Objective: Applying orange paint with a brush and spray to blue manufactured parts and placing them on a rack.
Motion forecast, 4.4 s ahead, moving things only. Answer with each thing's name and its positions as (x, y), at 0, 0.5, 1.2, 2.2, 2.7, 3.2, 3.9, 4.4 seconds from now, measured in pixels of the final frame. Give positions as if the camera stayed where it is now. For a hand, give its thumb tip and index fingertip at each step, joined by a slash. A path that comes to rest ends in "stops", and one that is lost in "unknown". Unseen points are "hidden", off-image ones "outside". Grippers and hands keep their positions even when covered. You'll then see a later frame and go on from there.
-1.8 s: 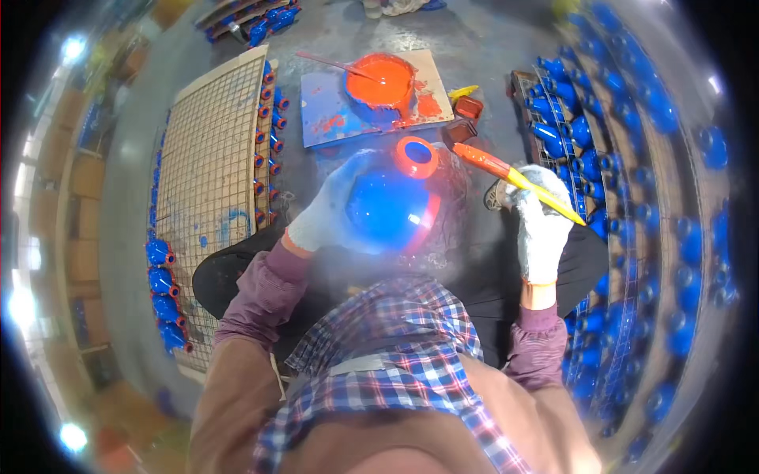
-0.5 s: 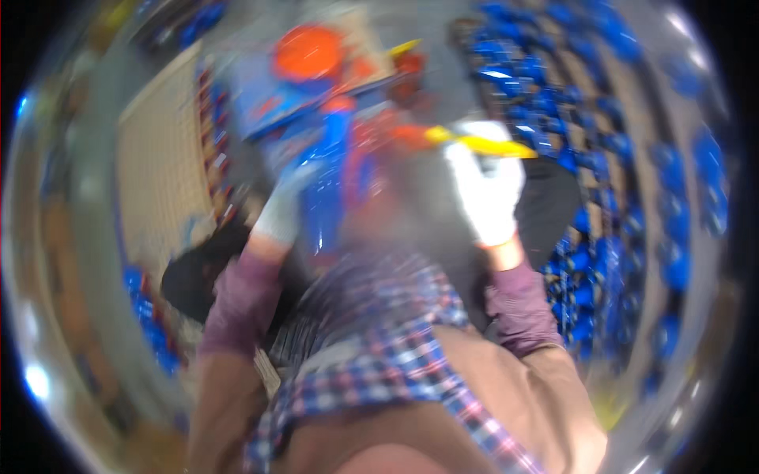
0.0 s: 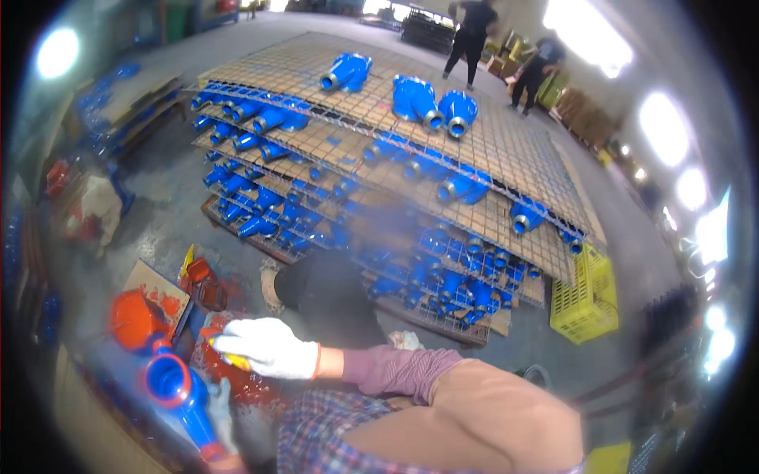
blue metal valve housing: (180, 393) (182, 397) (174, 406) (199, 415) (203, 420) (207, 420) (178, 408) (185, 406)
yellow-handled paintbrush: (230, 353) (229, 410) (210, 406) (152, 388) (149, 394) (147, 397) (213, 411) (223, 401)
spray paint can: hidden hidden (369, 323) (281, 309) (239, 384) (272, 347) hidden hidden
left hand: (180, 398)/(187, 372) (168, 388)/(174, 366) (164, 391)/(163, 372) (236, 460)/(166, 386) (225, 435)/(180, 394) (223, 442)/(181, 396) (148, 415)/(164, 388) (160, 423)/(171, 383)
right hand: (232, 358)/(218, 345) (240, 407)/(215, 400) (383, 332)/(388, 310) (279, 302)/(288, 202) (252, 393)/(191, 365) (281, 359)/(227, 307) (360, 325)/(361, 305) (228, 406)/(206, 398)

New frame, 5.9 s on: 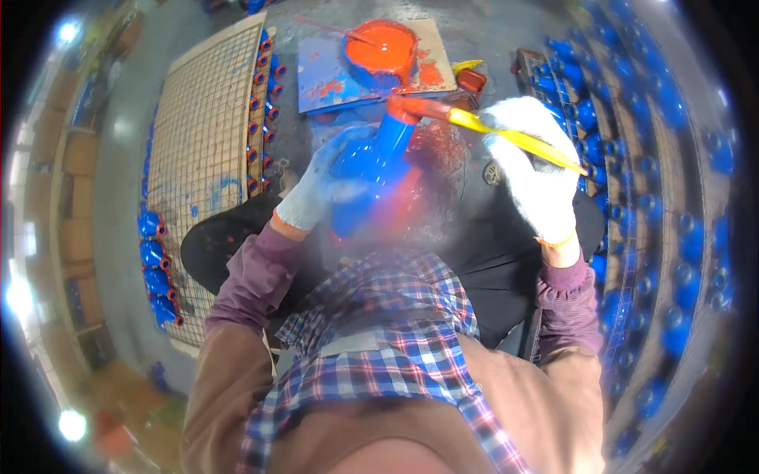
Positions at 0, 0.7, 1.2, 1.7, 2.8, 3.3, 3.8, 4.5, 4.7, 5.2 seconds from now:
blue metal valve housing: (374, 175) (184, 138) (153, 352) (158, 335) hidden (171, 339) stops
yellow-handled paintbrush: (480, 124) (506, 97) (438, 80) (377, 72) hidden hidden hidden (451, 25) (473, 77) (458, 107)
blue metal valve housing: (719, 152) hidden hidden hidden hidden hidden hidden (350, 140) (322, 135) (311, 136)
left hand: (372, 197)/(371, 135) (150, 151)/(189, 106) (143, 343)/(149, 338) (161, 328)/(158, 330) (191, 220)/(174, 212) (191, 230)/(174, 223) (212, 131)/(190, 112) (282, 105)/(374, 103) (280, 114)/(357, 99) (296, 114)/(337, 109)
right hand: (496, 139)/(497, 118) (511, 113)/(509, 99) (421, 81)/(418, 65) (381, 90)/(365, 63) (714, 153)/(715, 127) (711, 121)/(712, 135) unknown

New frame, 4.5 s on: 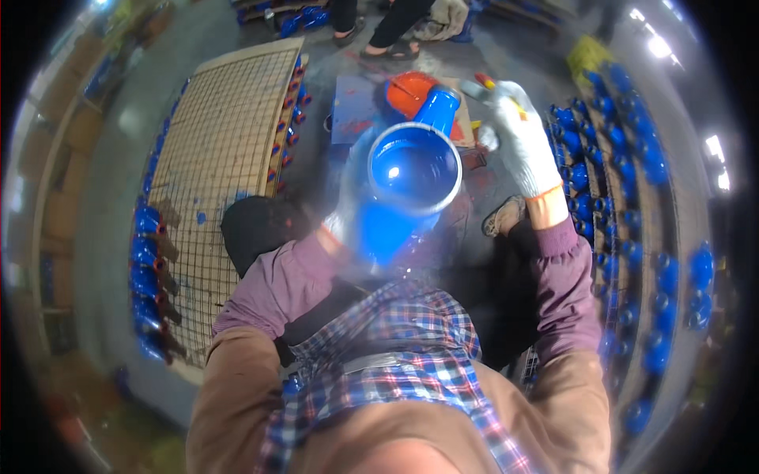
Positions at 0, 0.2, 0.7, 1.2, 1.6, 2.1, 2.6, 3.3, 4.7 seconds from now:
yellow-handled paintbrush: (504, 97) (504, 140) (481, 162) (459, 196) (422, 229) (408, 227) (417, 228) (409, 225) (412, 213)
spray paint can: hidden hidden hidden hidden hidden (509, 316) (580, 261) (469, 253) (523, 304)
blue metal valve housing: (412, 175) (389, 167) (371, 166) (382, 174) (386, 178) (387, 173) (393, 178) (386, 172) (382, 173)
left hand: (356, 131)/(427, 148) (352, 139)/(412, 142) (357, 143)/(395, 146) (386, 162)/(415, 161) (377, 168)/(402, 162) (386, 162)/(401, 157) (401, 173)/(420, 168) (363, 144)/(410, 151) (364, 150)/(406, 160)
right hand: (497, 99)/(486, 95) (528, 128)/(498, 123) (528, 167)/(492, 157) (460, 219)/(462, 201) (458, 245)/(456, 227) (496, 318)/(524, 316) (596, 276)/(613, 274) (487, 229)/(510, 176) (512, 305)/(537, 294)

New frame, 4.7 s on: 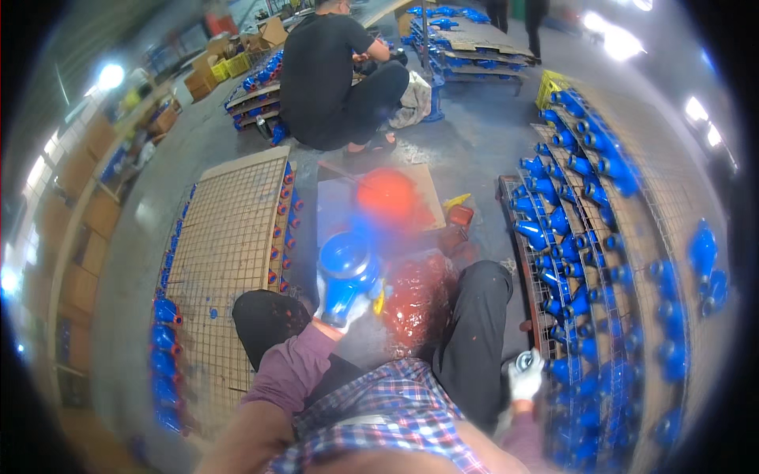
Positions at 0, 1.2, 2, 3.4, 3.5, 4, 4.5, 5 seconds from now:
yellow-handled paintbrush: (379, 301) (392, 309) (437, 175) (421, 193) (420, 192) (418, 195) (440, 203) (441, 208)
blue metal valve housing: (349, 270) (351, 277) (304, 218) (277, 246) (277, 247) (297, 264) (321, 255) (347, 265)
left hand: (332, 253)/(368, 256) (328, 262)/(373, 254) (265, 203)/(312, 192) (233, 240)/(284, 221) (234, 240)/(285, 222) (249, 248)/(292, 243) (285, 240)/(307, 236) (315, 266)/(326, 254)
right hand: (514, 365)/(538, 348) (390, 315)/(387, 297) (432, 172)/(434, 166) (415, 192)/(421, 188) (413, 193)/(420, 188) (408, 198)/(418, 194) (435, 197)/(439, 196) (439, 207)/(438, 208)

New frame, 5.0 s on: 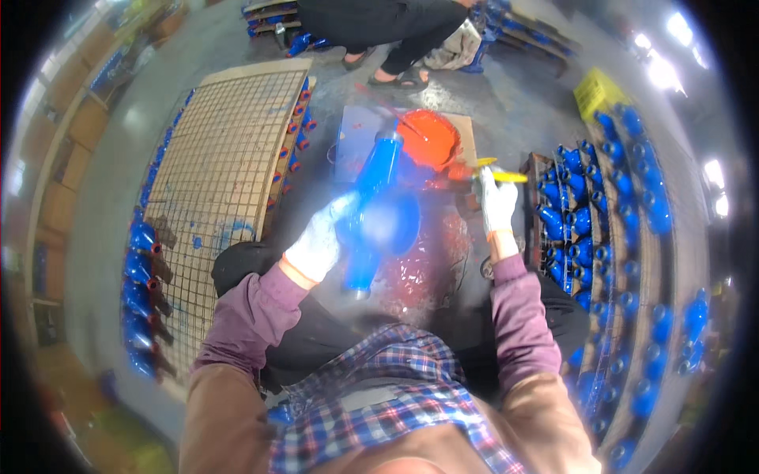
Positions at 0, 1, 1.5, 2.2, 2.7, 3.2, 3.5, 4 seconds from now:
yellow-handled paintbrush: (486, 174) (496, 225) (504, 276) (491, 252) (527, 266) (537, 273) (533, 275) (527, 254)
blue metal valve housing: (378, 216) (426, 272) (405, 272) (405, 283) (404, 298) (417, 282) (418, 286) (416, 271)
left hand: (341, 211)/(353, 197) (398, 280)/(438, 251) (402, 298)/(405, 251) (389, 271)/(428, 275) (374, 263)/(403, 275) (403, 328)/(421, 246) (400, 333)/(425, 256) (404, 305)/(411, 248)
right hand: (485, 172)/(482, 172) (497, 218)/(493, 222) (495, 278)/(499, 267) (493, 266)/(497, 250) (534, 279)/(538, 269) (545, 281)/(550, 269) (540, 284)/(544, 276) (523, 259)/(532, 243)

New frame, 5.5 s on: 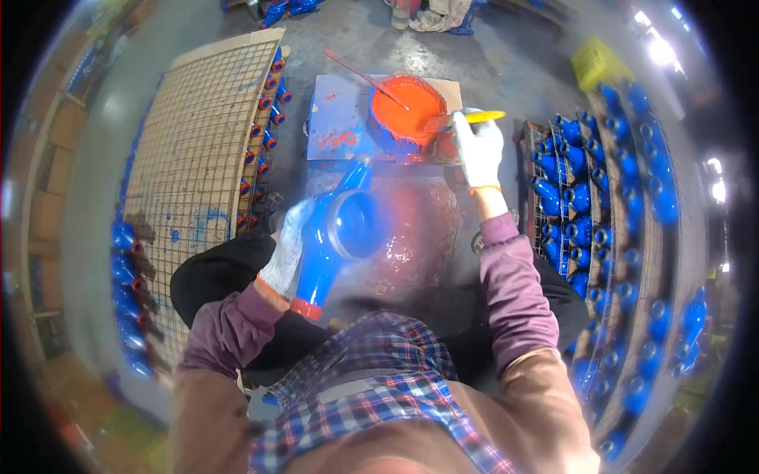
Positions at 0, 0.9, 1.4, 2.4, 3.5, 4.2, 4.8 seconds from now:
yellow-handled paintbrush: (465, 120) (473, 194) (515, 261) (484, 284) (475, 174) (492, 240) (511, 241)
blue metal valve housing: (337, 235) (407, 269) (420, 276) (394, 246) (409, 248) (393, 287) (403, 245)
left hand: (309, 201)/(341, 196) (383, 296)/(415, 311) (396, 285)/(429, 276) (408, 253)/(379, 208) (383, 270)/(412, 225) (388, 267)/(401, 250) (396, 289)/(404, 195)
right hand: (457, 118)/(466, 117) (487, 183)/(473, 188) (514, 263)/(514, 247) (472, 286)/(481, 274) (478, 165)/(476, 162) (492, 252)/(498, 236) (511, 257)/(517, 239)

